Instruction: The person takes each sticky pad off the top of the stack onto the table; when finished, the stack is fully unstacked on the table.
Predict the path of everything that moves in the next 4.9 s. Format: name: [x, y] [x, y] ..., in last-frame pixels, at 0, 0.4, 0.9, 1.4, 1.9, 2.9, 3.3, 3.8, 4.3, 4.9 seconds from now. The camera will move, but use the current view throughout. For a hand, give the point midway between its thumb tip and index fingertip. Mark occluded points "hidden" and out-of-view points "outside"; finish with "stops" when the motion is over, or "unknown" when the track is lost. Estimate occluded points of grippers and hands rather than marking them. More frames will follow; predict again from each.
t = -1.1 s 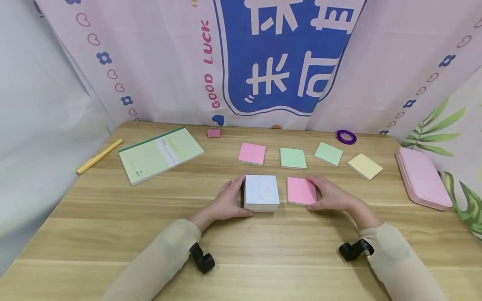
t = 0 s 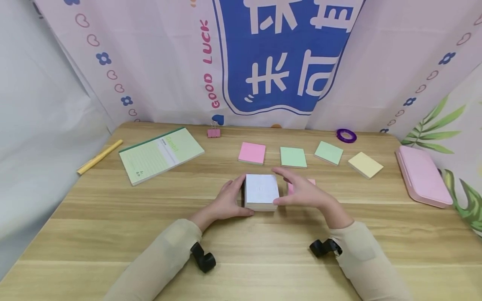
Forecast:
pale lavender sticky pad: [262, 189] [262, 189] [266, 189] [272, 188] [301, 177] [353, 177] [352, 183] [344, 188] stops
right hand: [265, 184] [263, 188] [268, 189] [273, 189] [301, 180] [353, 181] [352, 186] [343, 190] [340, 191] [293, 173]

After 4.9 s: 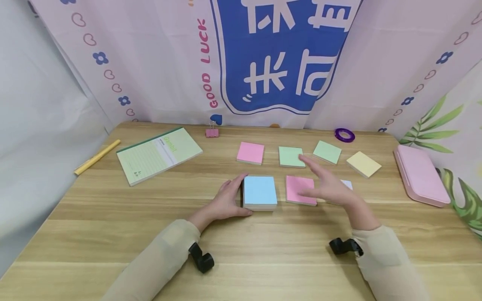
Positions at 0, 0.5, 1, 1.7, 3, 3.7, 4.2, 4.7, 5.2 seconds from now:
blue sticky pad: [260, 190] [260, 190] [260, 190] [266, 191] [270, 192] [262, 167] [233, 148] [213, 155] [216, 150]
right hand: [292, 173] [261, 185] [260, 188] [265, 189] [270, 192] [262, 170] [234, 154] [213, 156] [214, 153]

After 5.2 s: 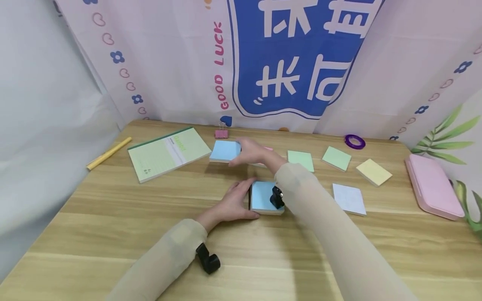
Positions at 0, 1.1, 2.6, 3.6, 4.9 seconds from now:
blue sticky pad: [226, 151] [274, 133] [304, 141] [308, 142] [308, 142]
right hand: [225, 154] [271, 137] [303, 142] [269, 167] [269, 195]

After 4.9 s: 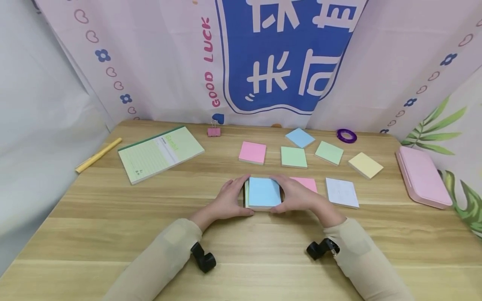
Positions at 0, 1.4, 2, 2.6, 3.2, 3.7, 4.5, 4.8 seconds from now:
blue sticky pad: [264, 192] [374, 182] [381, 195] [383, 198] stops
green sticky pad: [247, 194] [247, 194] [247, 194] [247, 194] [247, 194] [247, 194] [261, 195] [261, 194]
right hand: [262, 192] [373, 187] [379, 199] [378, 198] [320, 179] [266, 191] [258, 194] [258, 194]

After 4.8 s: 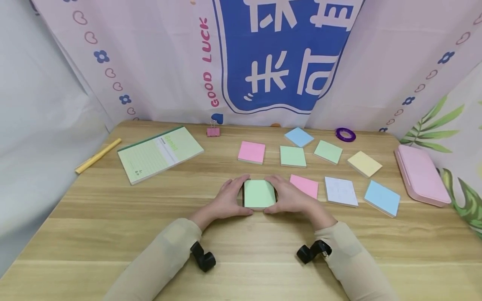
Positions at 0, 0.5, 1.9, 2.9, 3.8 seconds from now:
green sticky pad: [259, 193] [262, 192] [372, 202] [412, 237] [408, 241]
right hand: [257, 194] [260, 191] [371, 204] [412, 236] [405, 208]

